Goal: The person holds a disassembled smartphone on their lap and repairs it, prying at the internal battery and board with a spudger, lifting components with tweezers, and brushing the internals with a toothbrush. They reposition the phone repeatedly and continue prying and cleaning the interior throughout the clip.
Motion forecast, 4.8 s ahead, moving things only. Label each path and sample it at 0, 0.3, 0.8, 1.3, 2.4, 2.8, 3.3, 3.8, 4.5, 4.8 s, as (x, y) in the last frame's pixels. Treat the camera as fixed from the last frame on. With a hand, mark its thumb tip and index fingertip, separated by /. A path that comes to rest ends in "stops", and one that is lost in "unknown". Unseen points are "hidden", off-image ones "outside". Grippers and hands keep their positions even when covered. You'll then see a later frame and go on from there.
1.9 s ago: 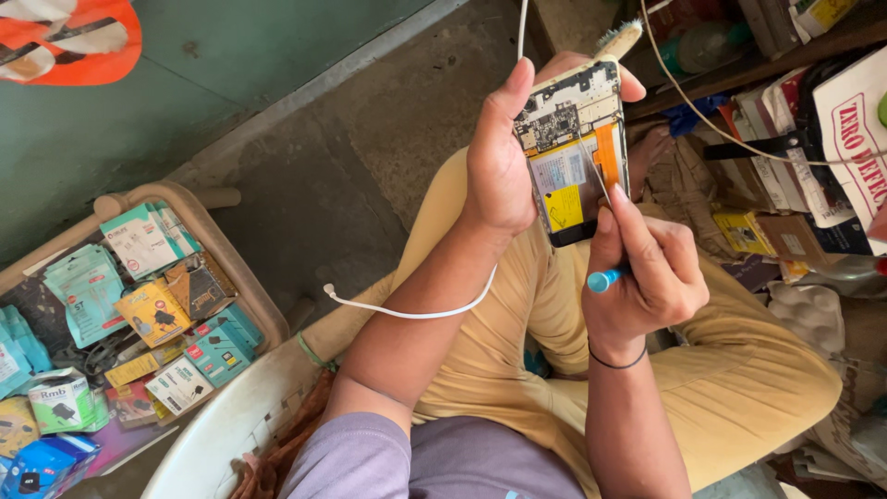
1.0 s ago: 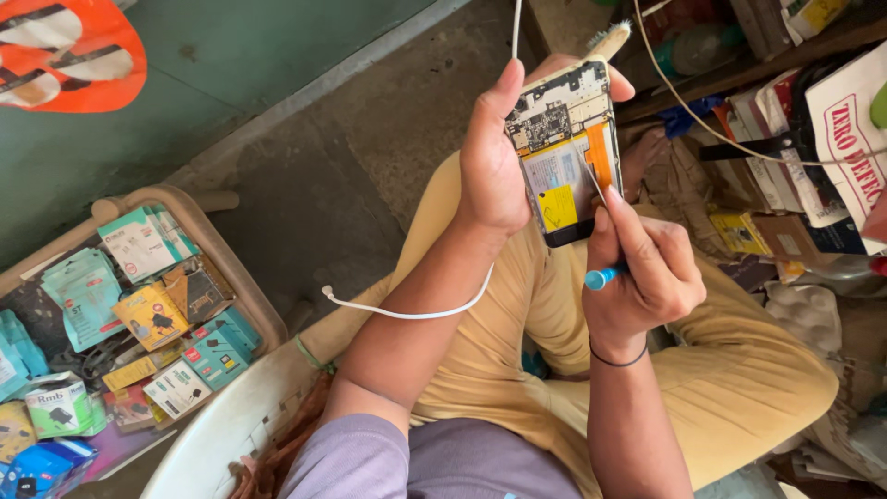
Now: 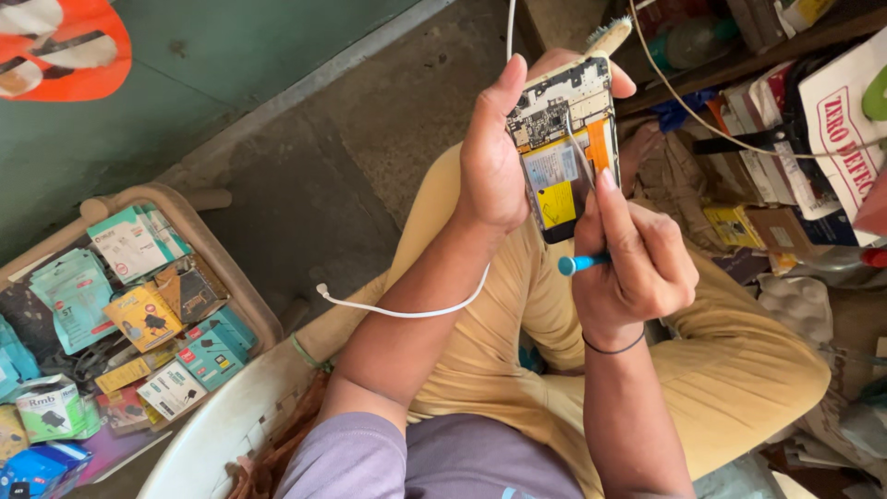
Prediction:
blue screwdriver: (579, 263) (577, 266) (576, 267) (573, 267) (571, 262) (570, 261) (569, 263) (565, 256) stops
cream toothbrush: (608, 39) (607, 40) (603, 39) (600, 37) (603, 38) (601, 36) (597, 36) (592, 35) stops
left hand: (505, 60)/(597, 96) (508, 63)/(597, 100) (502, 61)/(592, 96) (499, 60)/(591, 91) (505, 61)/(593, 97) (504, 60)/(593, 94) (502, 60)/(593, 90) (499, 57)/(588, 86) stops
right hand: (596, 189)/(610, 178) (592, 195)/(605, 180) (596, 192)/(605, 180) (597, 195)/(604, 186) (592, 192)/(600, 180) (589, 190)/(598, 179) (591, 191)/(598, 179) (582, 190)/(591, 176) stops

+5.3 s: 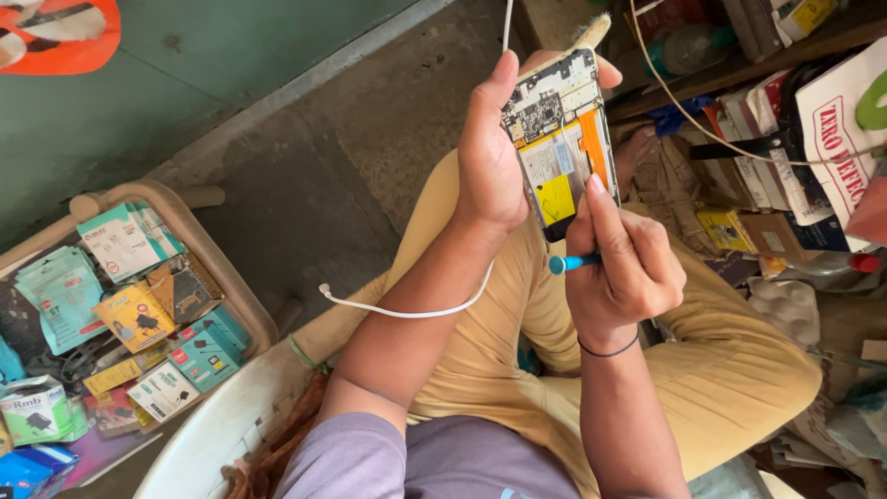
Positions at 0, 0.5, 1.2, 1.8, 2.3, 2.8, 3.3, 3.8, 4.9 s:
curved metal tweezers: (575, 169) (573, 171) (578, 175) (594, 178) (603, 165) (619, 159) stops
blue screwdriver: (570, 263) (568, 267) (573, 269) (587, 272) (626, 272) (713, 234) (667, 267) (673, 262) (673, 261)
right hand: (589, 194)/(599, 179) (587, 198)/(598, 187) (587, 198)/(600, 187) (601, 197)/(616, 186) (608, 190)/(621, 171) (642, 184)/(635, 161) (638, 186)/(637, 166) (641, 188)/(640, 162) (630, 191)/(633, 163)

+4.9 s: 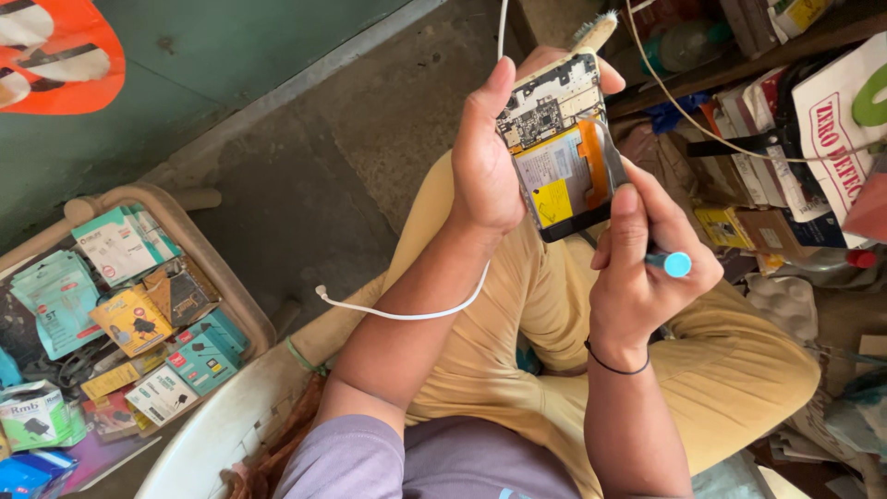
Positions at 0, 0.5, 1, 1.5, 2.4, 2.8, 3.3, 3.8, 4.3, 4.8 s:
curved metal tweezers: (614, 161) (609, 164) (608, 161) (633, 166) (634, 162) (635, 146) (637, 147) (615, 151) (648, 12) outside
blue screwdriver: (671, 262) (669, 263) (686, 246) (681, 277) (664, 273) (673, 255) (670, 254) (656, 251) (696, 75) (723, 44)
cream toothbrush: (596, 35) (593, 34) (588, 36) (607, 49) (607, 52) (608, 51) (602, 50) (600, 49) (609, 48) (622, 39)
left hand: (496, 62)/(584, 96) (497, 69)/(578, 92) (497, 72)/(581, 95) (491, 57)/(592, 97) (494, 63)/(591, 105) (499, 65)/(594, 105) (502, 68)/(590, 104) (507, 69)/(587, 101) (510, 61)/(598, 105) (529, 58)/(613, 93)
right hand: (628, 192)/(630, 164) (625, 190)/(624, 165) (625, 188)/(617, 166) (646, 195)/(648, 169) (642, 192)/(643, 170) (643, 182)/(642, 160) (645, 178)/(646, 160) (639, 171)/(641, 154) (645, 74)/(615, 68) (641, 23)/(633, 17)

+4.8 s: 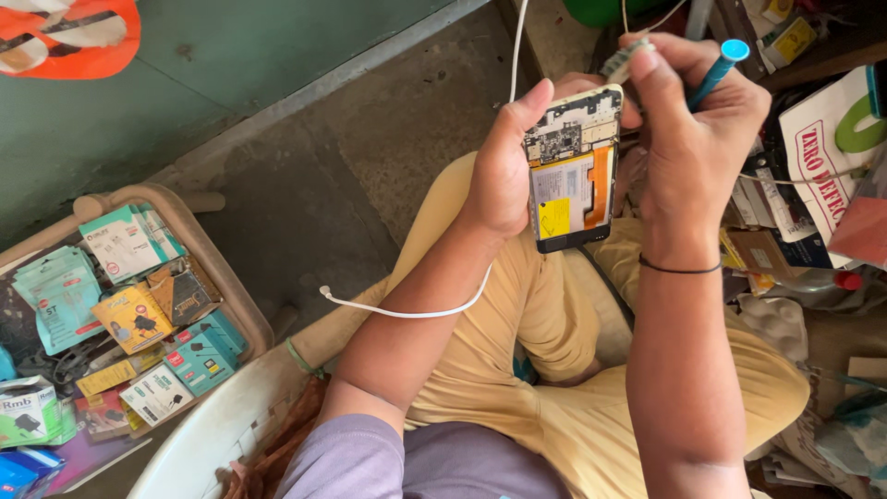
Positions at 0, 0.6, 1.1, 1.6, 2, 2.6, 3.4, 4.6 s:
opened smartphone: (571, 169) (569, 163) (568, 155) (570, 171) (564, 163) (564, 165) (555, 168) (541, 179)
curved metal tweezers: (697, 19) (632, 75) (538, 134) (573, 114) (541, 122) (559, 97) (538, 109) (553, 140)
blue screwdriver: (718, 72) (624, 191) (549, 227) (573, 204) (551, 212) (563, 177) (548, 194) (544, 206)
cream toothbrush: (624, 64) (629, 113) (645, 122) (673, 98) (651, 98) (646, 73) (644, 91) (650, 132)
left hand: (537, 78)/(615, 114) (531, 77)/(600, 90) (529, 72)/(611, 122) (512, 70)/(618, 111) (510, 67)/(605, 98) (537, 78)/(594, 90) (525, 70)/(590, 95) (525, 76)/(584, 108)
right hand: (642, 51)/(635, 45) (636, 152)/(622, 118) (578, 170)/(557, 155) (592, 139)/(562, 112) (586, 154)/(556, 135) (588, 127)/(550, 106) (571, 145)/(547, 118) (565, 172)/(554, 141)

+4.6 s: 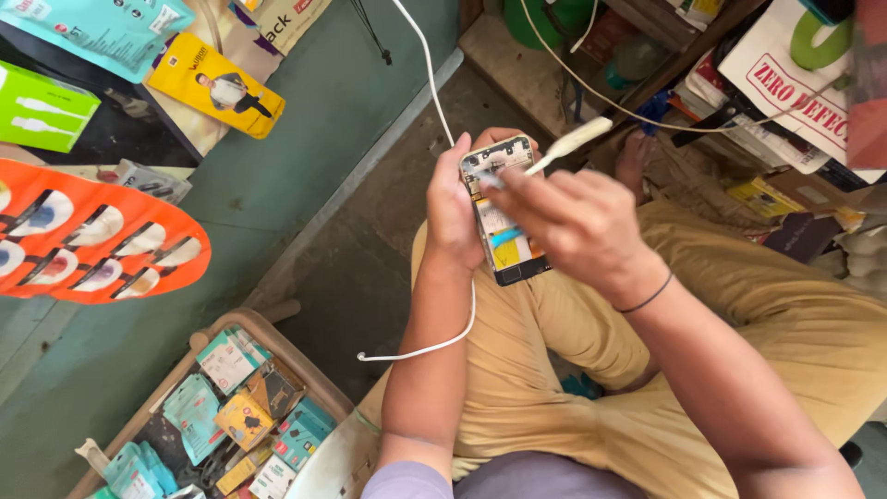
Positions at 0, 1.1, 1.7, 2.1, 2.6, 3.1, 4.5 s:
curved metal tweezers: (491, 180) (466, 179) (472, 177) (486, 184) (487, 144) (505, 181) (487, 165)
blue screwdriver: (504, 236) (488, 242) (492, 236) (510, 243) (516, 210) (523, 236) (499, 220)
cream toothbrush: (568, 144) (564, 144) (564, 141) (569, 149) (587, 131) (583, 150) (567, 134)
left hand: (461, 135)/(519, 141) (474, 133)/(535, 146) (479, 133)/(531, 142) (481, 131)/(532, 143) (477, 137)/(527, 142) (482, 129)/(532, 139) (486, 138)/(532, 143)
right hand: (512, 202)/(490, 181) (513, 212)/(487, 187) (518, 208)/(487, 184) (520, 211)/(492, 189) (529, 191)/(504, 166) (531, 197)/(500, 177) (519, 183)/(487, 165)

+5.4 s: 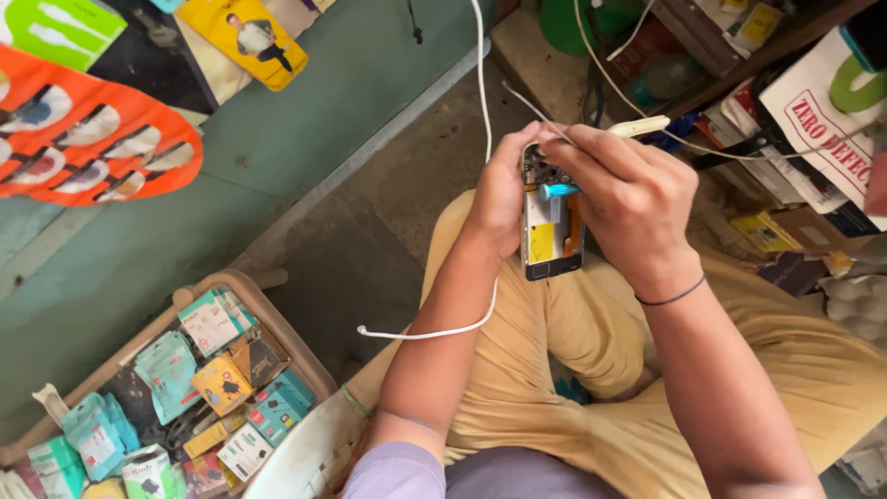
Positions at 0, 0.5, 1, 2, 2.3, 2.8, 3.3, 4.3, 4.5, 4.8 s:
curved metal tweezers: (545, 121) (523, 120) (591, 110) (566, 162) (555, 125) (532, 167) (525, 140) (531, 151) (524, 171) (523, 170)
blue screwdriver: (559, 190) (543, 196) (592, 177) (566, 220) (565, 198) (540, 230) (545, 219) (548, 220) (538, 234) (537, 232)
cream toothbrush: (631, 129) (620, 123) (665, 126) (631, 155) (635, 135) (609, 149) (618, 148) (621, 148) (610, 149) (607, 148)
right hand: (574, 164)/(549, 138) (575, 168)/(543, 144) (597, 153)/(574, 128) (575, 194)/(557, 170) (572, 174)/(553, 148) (556, 194)/(532, 169) (558, 188)/(538, 162) (561, 188)/(537, 162) (556, 196)/(533, 170) (554, 193)/(530, 168)

